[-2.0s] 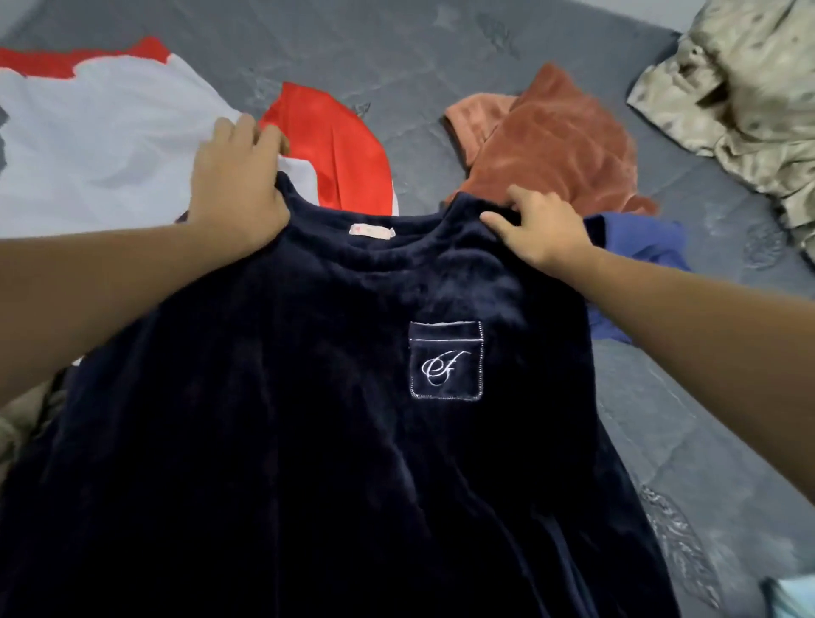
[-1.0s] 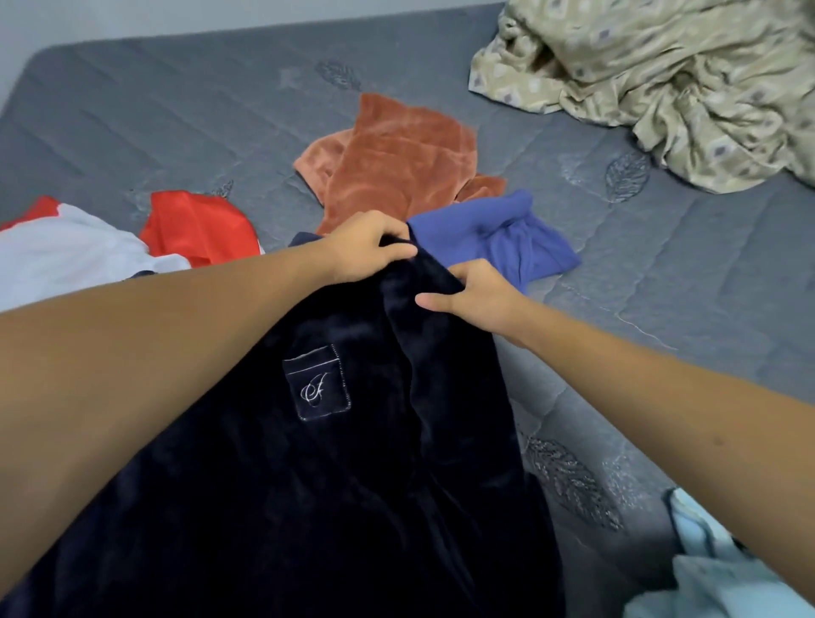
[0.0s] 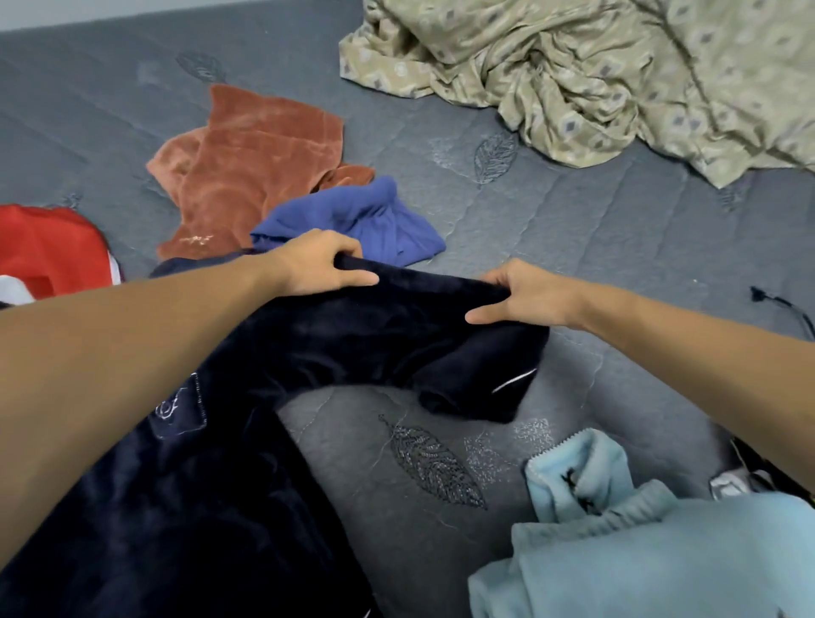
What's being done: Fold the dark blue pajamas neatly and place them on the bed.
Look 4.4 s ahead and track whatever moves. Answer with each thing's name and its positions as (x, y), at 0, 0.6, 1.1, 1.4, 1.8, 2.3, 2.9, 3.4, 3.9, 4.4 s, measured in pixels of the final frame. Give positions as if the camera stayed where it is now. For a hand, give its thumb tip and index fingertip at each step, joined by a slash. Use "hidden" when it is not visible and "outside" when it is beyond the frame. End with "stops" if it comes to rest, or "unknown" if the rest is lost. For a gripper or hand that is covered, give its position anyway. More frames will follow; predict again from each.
dark blue velvet pajama top: (210, 446) (258, 416) (251, 450) (224, 477) (224, 477) (233, 486) (211, 455) (183, 437) (176, 464) (160, 499)
left hand: (374, 278)/(344, 279) (401, 273)/(373, 278) (407, 283)/(403, 258) (345, 305)/(336, 262) (46, 431)/(24, 382) outside outside outside outside outside
right hand: (467, 319)/(469, 313) (574, 345)/(567, 331) (548, 324)/(551, 292) (409, 332)/(415, 277) (79, 433)/(61, 363) outside outside outside outside outside

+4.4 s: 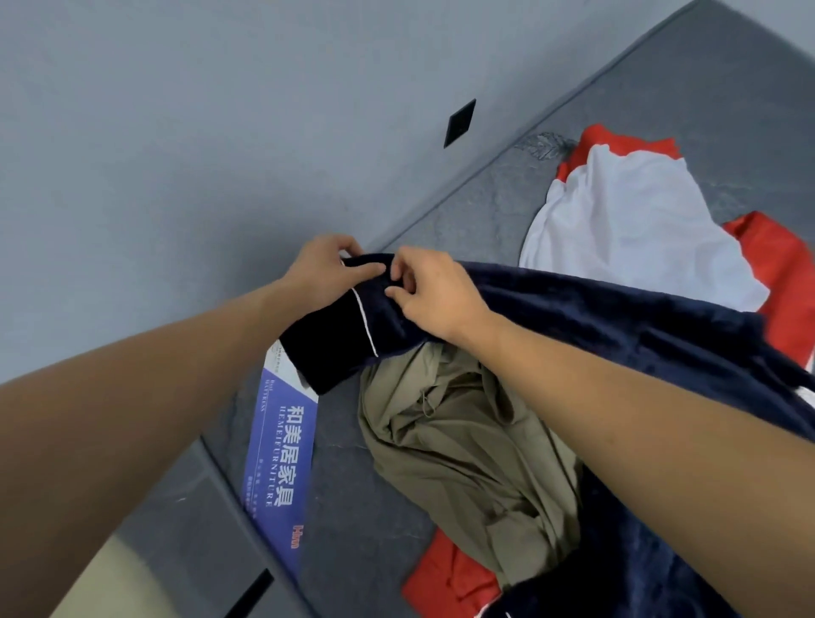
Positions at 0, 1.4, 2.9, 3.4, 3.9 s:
dark blue velvet pajama top: (662, 522) (704, 554) (813, 547) (755, 572) (764, 572)
left hand: (381, 269)/(361, 271) (778, 480)/(794, 424) outside outside outside
right hand: (388, 292)/(397, 278) outside/(794, 412) outside outside outside

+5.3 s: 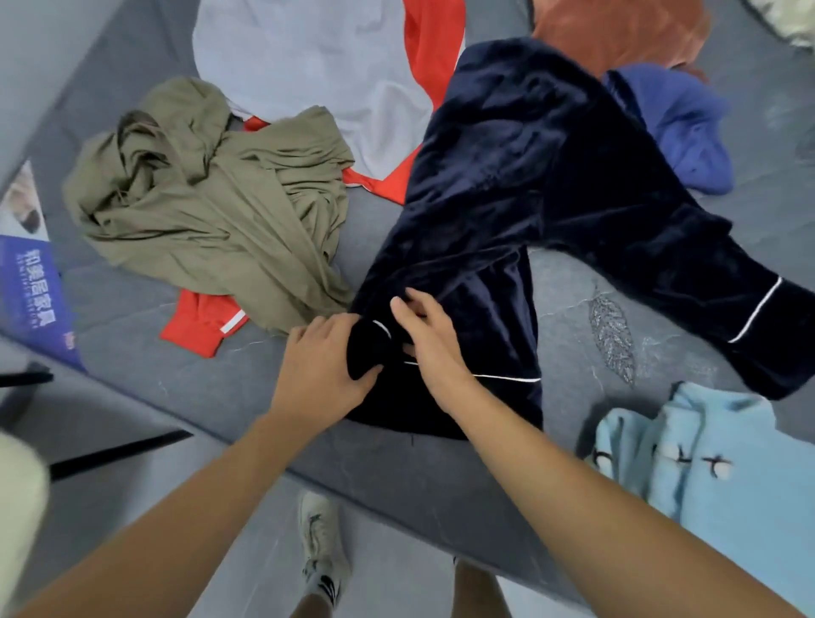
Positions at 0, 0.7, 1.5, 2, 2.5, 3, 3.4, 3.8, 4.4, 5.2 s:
dark blue velvet pajama top: (490, 229) (484, 238) (485, 255) (486, 257) (494, 231) (494, 231) (539, 213) (550, 200) (520, 205) (505, 209)
left hand: (380, 372)/(360, 328) (374, 423)/(366, 352) (389, 409)/(390, 387) (394, 403)/(394, 363) (455, 354)/(457, 310) (694, 293)/(713, 252) (757, 317)/(754, 272) (799, 340)/(805, 286) (667, 230)/(666, 208) (643, 212)/(655, 165)
right hand: (385, 303)/(397, 292) (498, 374)/(510, 389) (519, 394)/(526, 399) (511, 415)/(539, 376) (491, 341)/(516, 303) (737, 287)/(766, 261) (813, 313)/outside (813, 296)/(812, 293) (739, 176)/(707, 181) (667, 214)/(675, 214)

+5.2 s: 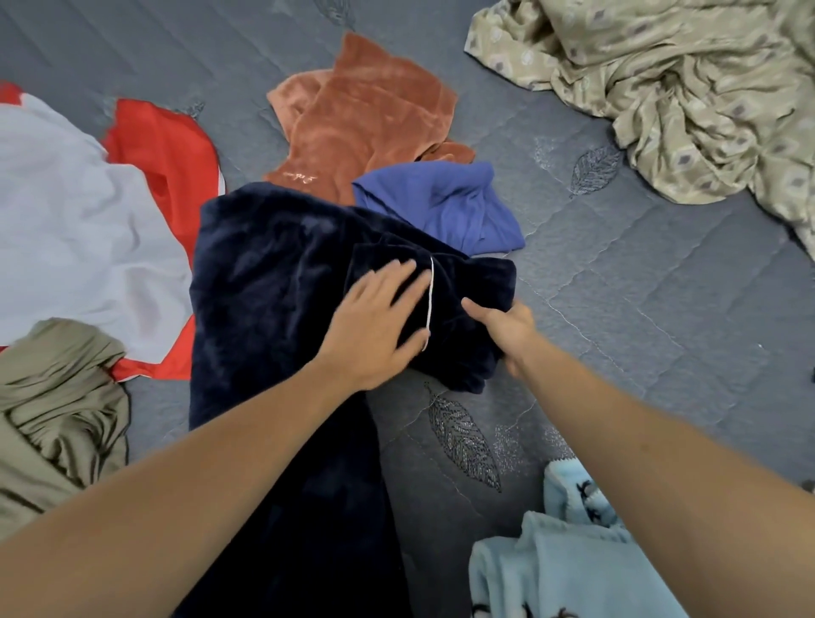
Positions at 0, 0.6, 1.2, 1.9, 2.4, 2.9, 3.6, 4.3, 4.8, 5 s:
dark blue velvet pajama top: (299, 350) (267, 366) (250, 394) (285, 425) (285, 425) (279, 458) (242, 493) (291, 414) (275, 430) (277, 434)
left hand: (421, 324)/(418, 270) (349, 261)/(358, 240) (191, 276)/(181, 256) (258, 309)/(241, 262) outside/(182, 591) outside outside (257, 529)/(227, 464) (217, 605)/(230, 530) (207, 597)/(232, 529)
right hand: (461, 302)/(472, 296) (374, 238)/(384, 238) (261, 286)/(265, 228) (271, 312)/(285, 258) (325, 588)/(354, 520) outside outside (301, 494)/(322, 440) (365, 587)/(317, 502) (365, 584)/(328, 505)

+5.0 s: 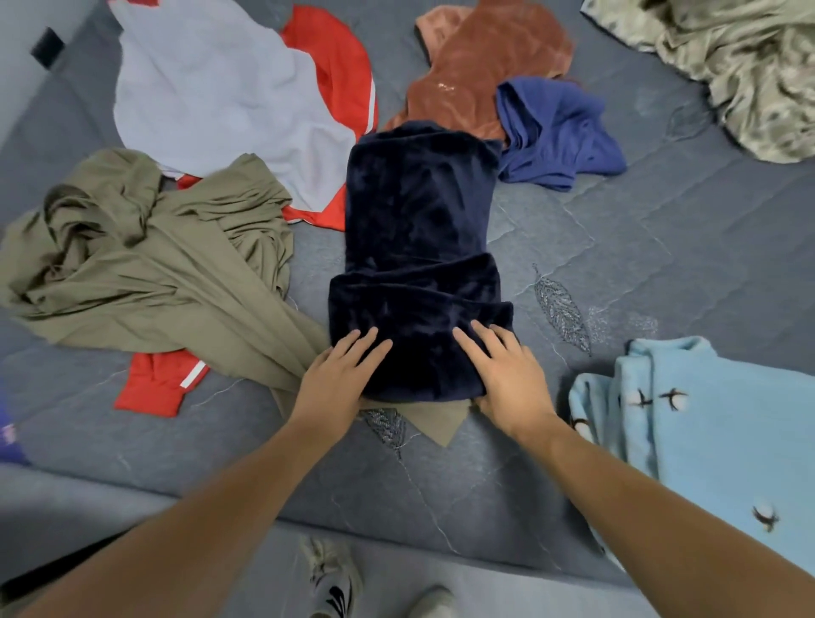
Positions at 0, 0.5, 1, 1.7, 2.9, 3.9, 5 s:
dark blue velvet pajama top: (420, 274) (426, 363) (427, 269) (409, 277) (424, 279) (457, 309) (454, 310)
olive green garment: (159, 261) (159, 261) (159, 261) (159, 261) (159, 261) (159, 261) (180, 268)
left hand: (352, 390)/(384, 335) (348, 467)/(384, 438) (351, 210)/(346, 202) (415, 263)/(408, 229) (371, 275)/(322, 230) (410, 304)/(383, 309) (339, 399)/(351, 383)
right hand: (481, 399)/(461, 329) (529, 474)/(493, 420) (502, 212)/(526, 186) (423, 261)/(430, 225) (478, 270)/(529, 232) (413, 331)/(416, 274) (416, 413)/(432, 415)

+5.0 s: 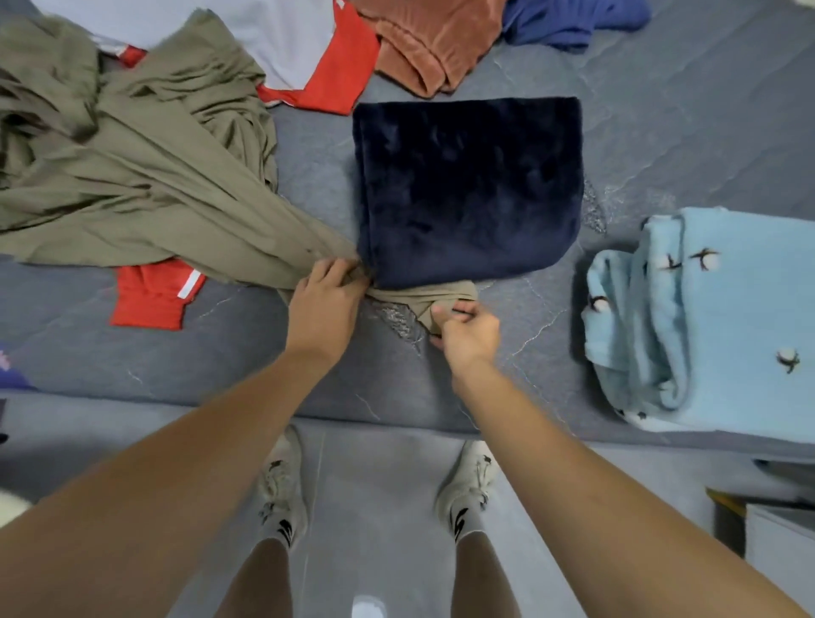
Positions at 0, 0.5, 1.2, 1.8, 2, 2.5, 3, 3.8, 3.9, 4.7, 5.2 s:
dark blue velvet pajama top: (469, 189) (469, 189) (469, 189) (469, 208) (479, 270) (506, 240) outside outside outside outside outside
left hand: (349, 299)/(360, 282) (166, 296)/(176, 278) (345, 205)/(324, 184) (433, 168)/(414, 172) (446, 231)/(419, 233) (477, 177)/(436, 168) unknown
right hand: (430, 308)/(447, 308) (187, 268)/(199, 255) (400, 180)/(412, 160) (534, 177)/(527, 192) (553, 244)/(551, 251) (613, 218)/(595, 225) outside outside outside outside outside

